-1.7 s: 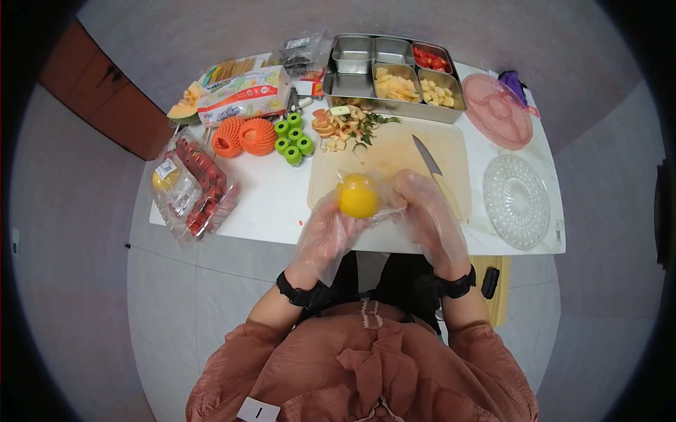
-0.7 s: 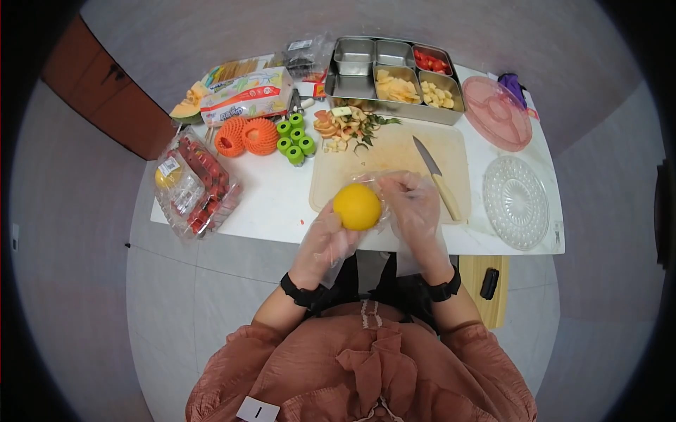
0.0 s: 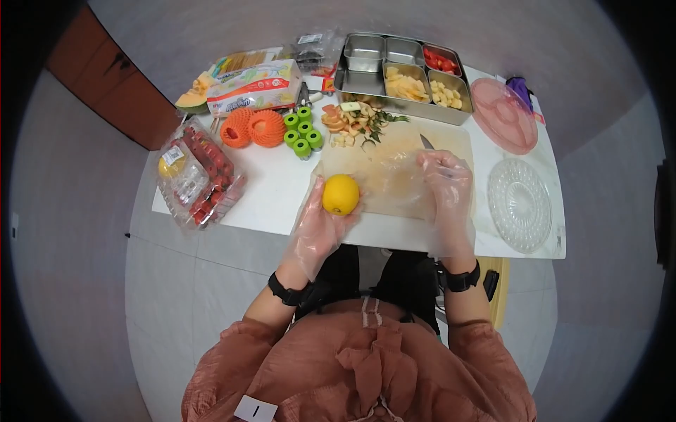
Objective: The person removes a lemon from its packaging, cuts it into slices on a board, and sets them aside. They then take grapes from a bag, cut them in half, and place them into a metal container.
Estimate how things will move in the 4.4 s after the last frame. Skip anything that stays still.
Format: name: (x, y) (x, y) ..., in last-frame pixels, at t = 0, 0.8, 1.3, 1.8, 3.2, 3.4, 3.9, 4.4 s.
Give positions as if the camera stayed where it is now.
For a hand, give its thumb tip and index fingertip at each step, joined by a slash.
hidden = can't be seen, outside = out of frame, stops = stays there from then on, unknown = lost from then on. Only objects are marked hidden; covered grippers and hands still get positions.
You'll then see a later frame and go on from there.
clear plastic wrapper: (395, 169) (364, 115) (353, 101) (354, 145) (381, 140) (361, 116) (338, 94) (337, 97)
left hand: (319, 179)/(347, 177) (352, 205)/(339, 168) (350, 205)/(335, 168) (351, 203)/(334, 168) (330, 189)/(332, 169) (346, 193)/(333, 168) (353, 202)/(342, 168) (353, 204)/(340, 168)
right hand: (423, 159)/(419, 159) (368, 93)/(367, 91) (364, 85)/(361, 83) (367, 128)/(362, 126) (389, 145)/(386, 140) (362, 114)/(363, 108) (332, 99)/(332, 95) (330, 108)/(331, 103)

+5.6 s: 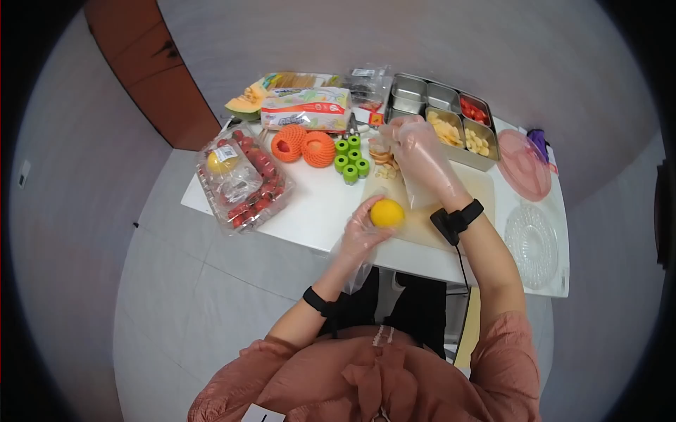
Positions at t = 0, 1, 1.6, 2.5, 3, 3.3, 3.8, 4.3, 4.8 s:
yellow lemon: (387, 214) (400, 211) stops
knife with cream handle: hidden (473, 213) (471, 217) (433, 236) stops
left hand: (395, 232)/(383, 197) (408, 231)/(400, 193) (404, 232)/(399, 200) stops
right hand: (392, 141)/(386, 134) (476, 240)/(482, 228) (474, 237)/(475, 236) (437, 264)/(444, 239) (436, 265)/(446, 236) (434, 269)/(444, 240) (435, 270)/(444, 241) (437, 264)/(446, 238) (432, 265)/(438, 242)

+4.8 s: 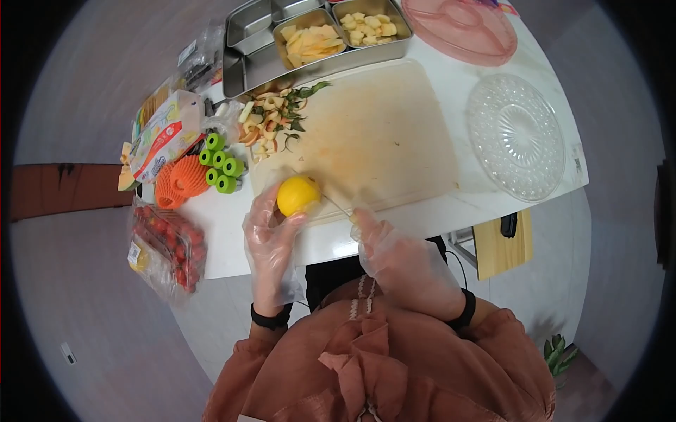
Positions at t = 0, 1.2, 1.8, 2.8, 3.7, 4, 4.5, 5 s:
knife with cream handle: (344, 212) (343, 212) (336, 205) (327, 196) (343, 204) (341, 201) (359, 164) (314, 154)
right hand: (362, 251)/(359, 213) (362, 247)/(360, 206) (364, 245)/(358, 201) (355, 244)/(350, 200) (366, 243)/(365, 195) (362, 242)/(362, 208) (373, 191)/(382, 177) (332, 182)/(336, 155)

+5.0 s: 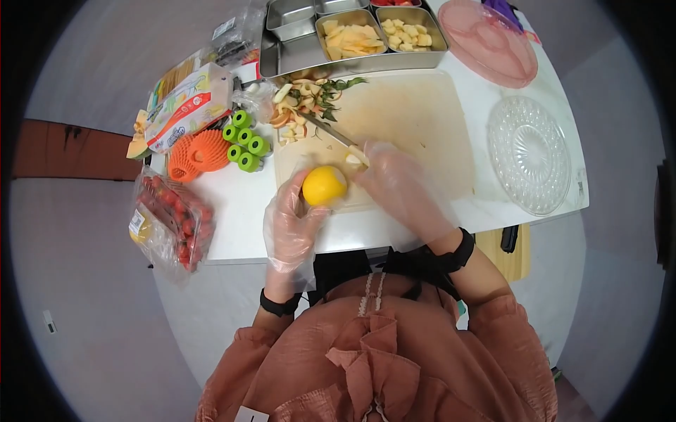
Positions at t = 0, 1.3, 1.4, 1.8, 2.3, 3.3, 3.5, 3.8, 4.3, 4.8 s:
yellow lemon: (324, 187) (339, 192) (338, 193) (338, 193) (337, 192) (341, 191) stops
knife with cream handle: (346, 143) (377, 206) (377, 208) (373, 212) (372, 212) (374, 213) (366, 203) (375, 213) (371, 210) (369, 201)
small lemon end piece: (354, 159) (320, 109) stops
left hand: (327, 208)/(311, 172) (341, 212)/(325, 178) (342, 211)/(325, 178) (340, 208)/(321, 176) (336, 210)/(319, 176) (344, 205)/(326, 177) stops
right hand: (361, 172)/(366, 148) (392, 236)/(395, 218) (392, 237)/(392, 217) (389, 241)/(390, 223) (390, 244)/(394, 232) (393, 249)/(399, 243) (385, 244)/(390, 238) (394, 254)/(398, 247) (391, 256)/(392, 244) (384, 244)/(383, 228)

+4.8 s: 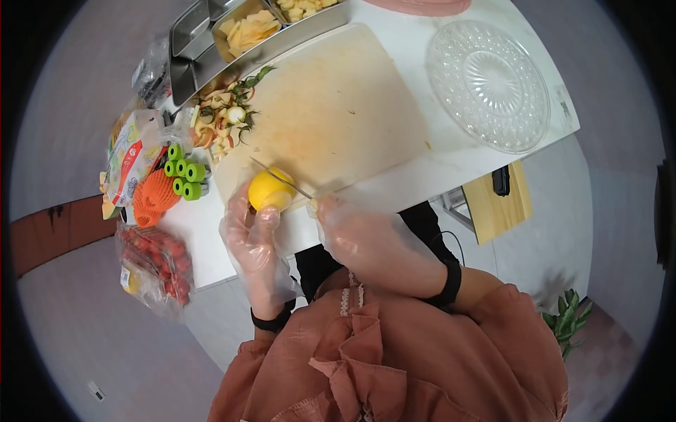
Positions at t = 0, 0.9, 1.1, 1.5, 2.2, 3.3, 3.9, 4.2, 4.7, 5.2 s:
knife with cream handle: (304, 194) (318, 201) (309, 194) (311, 194) (317, 194) (310, 208) stops
right hand: (333, 236)/(329, 218) (343, 234)/(344, 225) (335, 234)/(335, 224) (341, 233)/(344, 229) (340, 233)/(344, 221) (331, 238)/(353, 237) (340, 240)/(341, 220) (336, 235)/(352, 234) stops

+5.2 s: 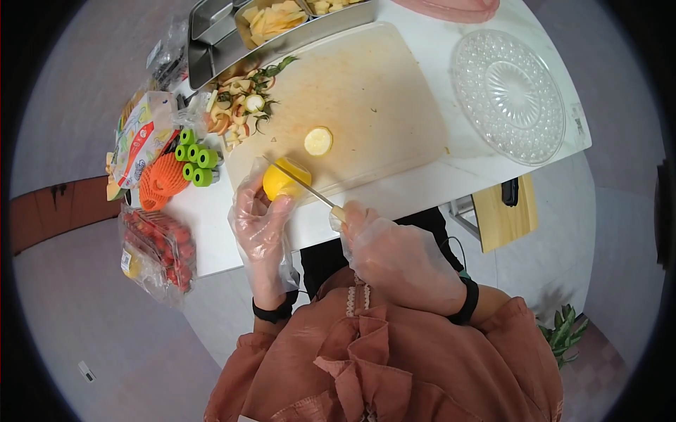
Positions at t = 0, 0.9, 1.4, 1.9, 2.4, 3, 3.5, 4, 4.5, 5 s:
knife with cream handle: (325, 200) (327, 200) (326, 197) (315, 187) (318, 187) (326, 192) (317, 184) (328, 190) stops
right hand: (346, 233)/(364, 229) (366, 236)/(370, 233) (364, 241)/(368, 236) (351, 230)/(354, 225) (349, 226)/(351, 223) (356, 234)/(358, 227) (341, 223)/(342, 214) (350, 233)/(355, 228) (362, 229)/(366, 223) (356, 231)/(359, 227)

